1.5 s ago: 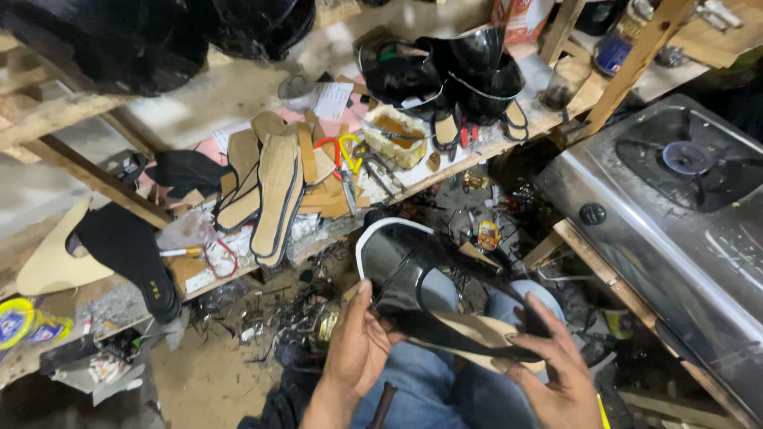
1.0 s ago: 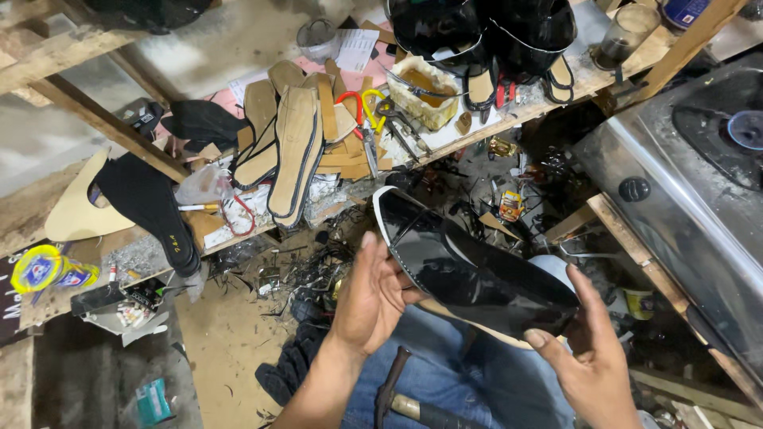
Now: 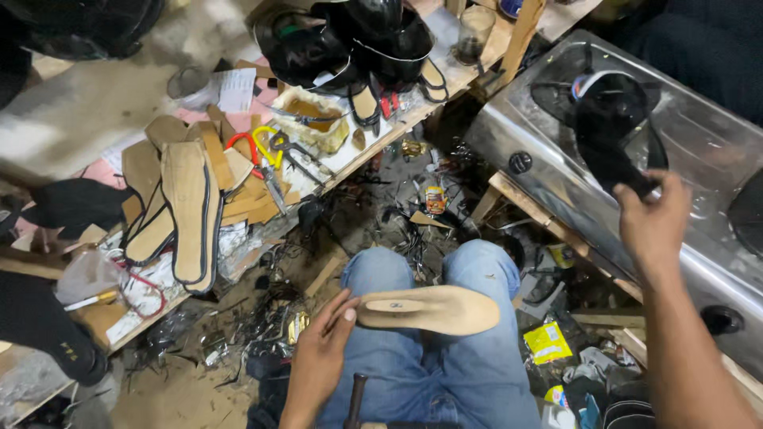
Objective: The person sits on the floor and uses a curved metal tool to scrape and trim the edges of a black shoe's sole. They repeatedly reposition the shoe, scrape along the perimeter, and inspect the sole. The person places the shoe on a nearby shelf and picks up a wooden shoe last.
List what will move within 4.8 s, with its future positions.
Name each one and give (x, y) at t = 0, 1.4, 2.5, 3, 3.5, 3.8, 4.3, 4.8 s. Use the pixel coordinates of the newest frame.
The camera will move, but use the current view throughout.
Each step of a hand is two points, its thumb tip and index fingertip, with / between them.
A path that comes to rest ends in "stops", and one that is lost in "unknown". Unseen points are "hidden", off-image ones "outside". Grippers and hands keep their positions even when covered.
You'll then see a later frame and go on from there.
black leather shoe upper: (615, 131) (611, 103) (391, 270) (472, 263) (458, 295) (464, 313) (472, 313) (474, 312)
wooden shoe last with insole: (429, 310) (429, 310) (429, 310) (429, 310) (411, 306) (420, 312) (429, 311) (432, 314)
left hand: (351, 312)/(347, 292) (323, 331)/(324, 315) (362, 271)/(359, 242) (341, 291)/(373, 265) (355, 303)/(348, 283) (380, 314)/(355, 290) (386, 309)/(370, 290) (383, 311)/(374, 296)
right hand: (619, 191)/(647, 180) (615, 159)/(638, 150) (494, 336)/(485, 270) (530, 244)/(516, 232) (496, 294)/(487, 296) (499, 311)/(490, 306) (514, 304)/(504, 299) (514, 310)/(508, 308)

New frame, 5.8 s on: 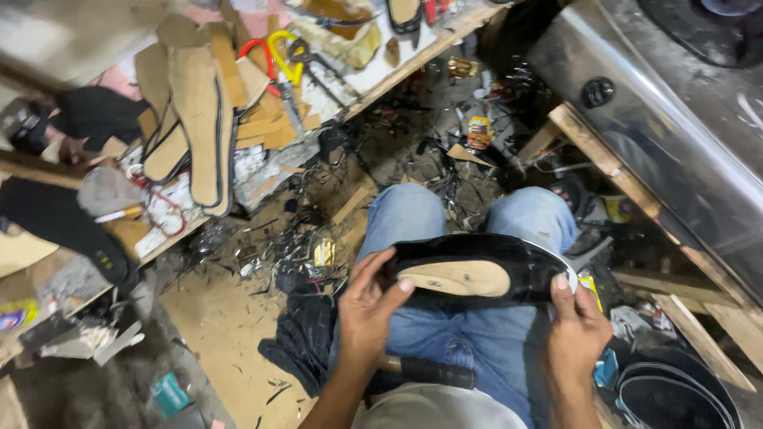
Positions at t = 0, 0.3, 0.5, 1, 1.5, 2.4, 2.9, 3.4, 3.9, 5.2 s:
black leather shoe upper: (501, 262) (504, 250) (515, 244) (386, 230) (334, 226) (405, 208) (475, 286) (416, 249) (423, 258) (389, 243)
wooden shoe last with insole: (459, 279) (457, 274) (463, 256) (395, 238) (318, 247) (400, 214) (421, 245) (375, 224) (424, 273) (391, 266)
metal lasting pincers: (320, 72) (320, 72) (320, 72) (320, 72) (312, 76) (510, 208) (558, 318) (475, 259) (470, 243) (429, 251)
left hand: (410, 286)/(393, 252) (388, 273)/(379, 236) (431, 273)/(412, 238) (413, 243)/(371, 205) (293, 233)/(289, 203) (402, 221)/(386, 174) (494, 317)/(512, 280) (430, 257)/(431, 224) (431, 255)/(428, 227) (397, 257)/(379, 204)
right hand: (559, 281)/(558, 271) (593, 278)/(581, 264) (594, 273)/(596, 261) (405, 327)/(423, 225) (307, 97)/(309, 72) (502, 228)/(480, 224) (576, 351)/(596, 357) (479, 297)/(476, 274) (515, 293)/(553, 303) (435, 290)/(443, 265)

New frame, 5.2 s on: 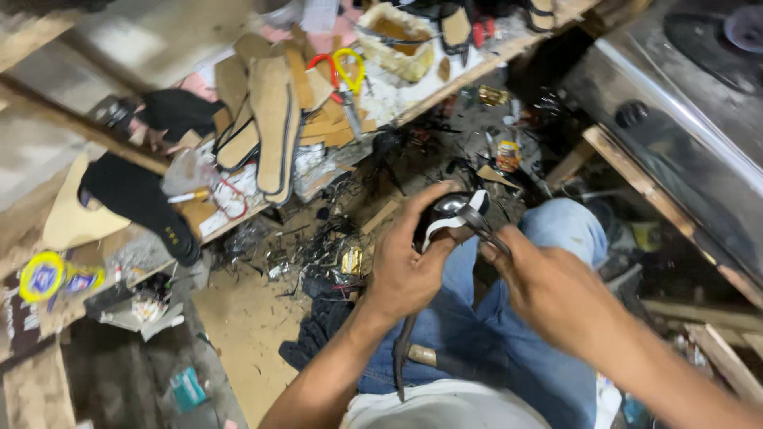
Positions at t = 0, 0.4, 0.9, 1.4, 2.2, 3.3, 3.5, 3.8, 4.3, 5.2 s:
black leather shoe upper: (451, 217) (428, 237) (435, 186) (446, 178) (444, 174) (435, 217) (457, 235) (464, 245) (438, 215) (428, 189)
wooden shoe last with insole: (451, 238) (424, 251) (427, 211) (429, 191) (443, 210) (461, 210) (472, 215) (471, 223) (454, 218) (452, 260)
metal lasting pincers: (483, 230) (454, 247) (531, 379) hidden hidden hidden (557, 375) stops
cobbler's hammer with black grip: (439, 359) (439, 359) (439, 359) (433, 351) (490, 224) (458, 336) stops
left hand: (457, 230)/(446, 181) (426, 223)/(440, 196) (406, 171)/(401, 154) (405, 135)/(403, 124) (434, 193)/(432, 147) (414, 197)/(426, 183) (420, 208)/(439, 202) (426, 224)/(453, 217) (402, 212)/(423, 200) (415, 230)/(420, 200)
right hand: (489, 264)/(496, 243) (465, 277)/(470, 255) (534, 374)/(535, 342) (440, 364)/(441, 343) (474, 240)/(478, 223) (480, 293)/(531, 201) (512, 304)/(487, 226) (519, 294)/(479, 252) (499, 293)/(468, 261) (510, 267)/(513, 218)

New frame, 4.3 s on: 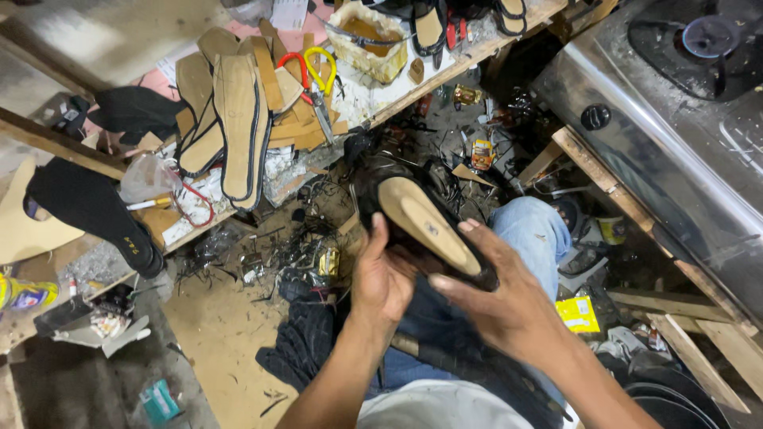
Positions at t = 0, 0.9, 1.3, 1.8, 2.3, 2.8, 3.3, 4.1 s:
black leather shoe upper: (411, 220) (401, 194) (447, 257) (456, 276) (417, 221) (419, 245) (416, 243) (422, 213)
wooden shoe last with insole: (427, 223) (426, 265) (447, 325) (453, 346) (411, 235) (424, 261) (402, 234) (435, 207)
metal lasting pincers: (531, 384) (531, 384) (531, 384) (531, 384) (531, 384) (531, 384) (507, 370) (433, 227)
left hand: (375, 218)/(397, 204) (388, 236)/(393, 205) (411, 267)/(428, 261) (412, 274)/(422, 289) (428, 283)/(451, 269) (411, 268)/(423, 224) (399, 238)/(376, 205) (417, 247)/(395, 205)
right hand: (473, 297)/(440, 267) (482, 273)/(485, 222) (485, 271)/(471, 259) (498, 276)/(482, 278) (457, 234)/(460, 217) (437, 258)/(422, 230) (506, 383)/(517, 361) (450, 243)/(454, 231)

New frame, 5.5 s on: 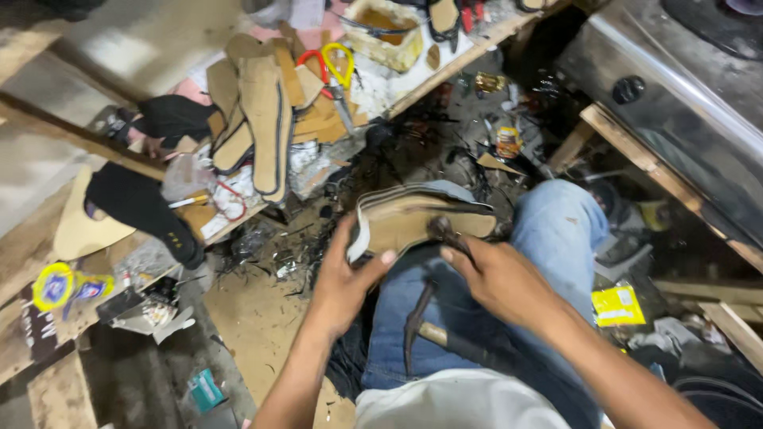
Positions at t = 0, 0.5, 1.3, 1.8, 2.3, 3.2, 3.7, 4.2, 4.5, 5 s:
black leather shoe upper: (411, 205) (446, 200) (447, 189) (449, 192) (438, 199) (466, 219) (395, 186) (381, 196) (377, 208) (379, 210)
wooden shoe last with insole: (420, 222) (429, 190) (461, 191) (455, 203) (450, 202) (457, 236) (398, 249) (397, 248) (394, 252) (394, 257)
metal lasting pincers: (451, 236) (462, 245) (436, 219) (447, 239) (447, 274) (488, 338) stops
left hand: (395, 257)/(387, 218) (418, 239)/(410, 213) (413, 224)/(404, 200) (421, 211)/(415, 193) (418, 230)/(411, 193) (426, 258)/(425, 215) (396, 204)/(385, 149) (381, 222)/(357, 173) (405, 255)/(353, 176) (410, 241)/(368, 176)
right hand: (444, 253)/(450, 252) (449, 254)/(458, 270) (458, 238)/(460, 231) (476, 253)/(470, 246) (464, 293)/(478, 287) (491, 218)/(515, 171) (404, 205)/(407, 157) (414, 217)/(405, 200) (413, 220)/(413, 228) (407, 230)/(416, 223)

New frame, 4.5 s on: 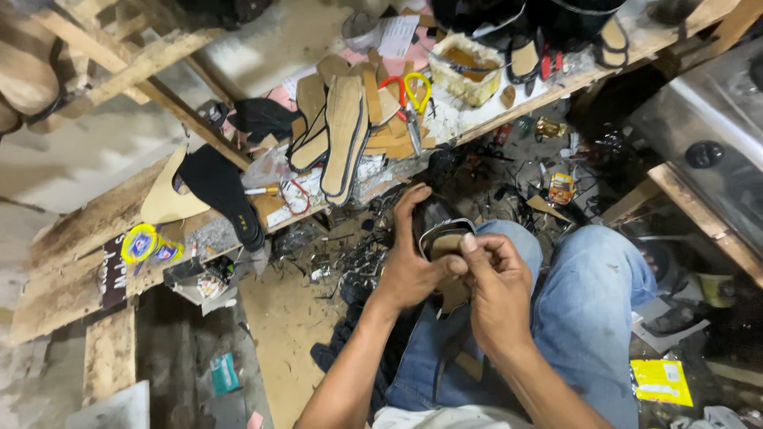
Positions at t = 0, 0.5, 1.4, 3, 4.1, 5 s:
black leather shoe upper: (441, 222) (444, 223) (487, 267) outside (605, 218) (587, 289)
wooden shoe last with insole: (449, 265) (450, 269) (513, 252) outside (594, 235) (579, 280)
metal lasting pincers: (521, 375) (521, 375) (521, 375) (521, 375) (521, 375) (578, 400)
left hand: (463, 268)/(423, 189) (468, 258)/(438, 192) (463, 265)/(443, 210) (410, 251)/(417, 250) (583, 212)/(570, 179) (579, 238)/(575, 221)
right hand: (472, 239)/(470, 247) (468, 246)/(477, 241) (524, 337)/(546, 281) outside (663, 255)/(640, 250) (603, 414)/(589, 394)

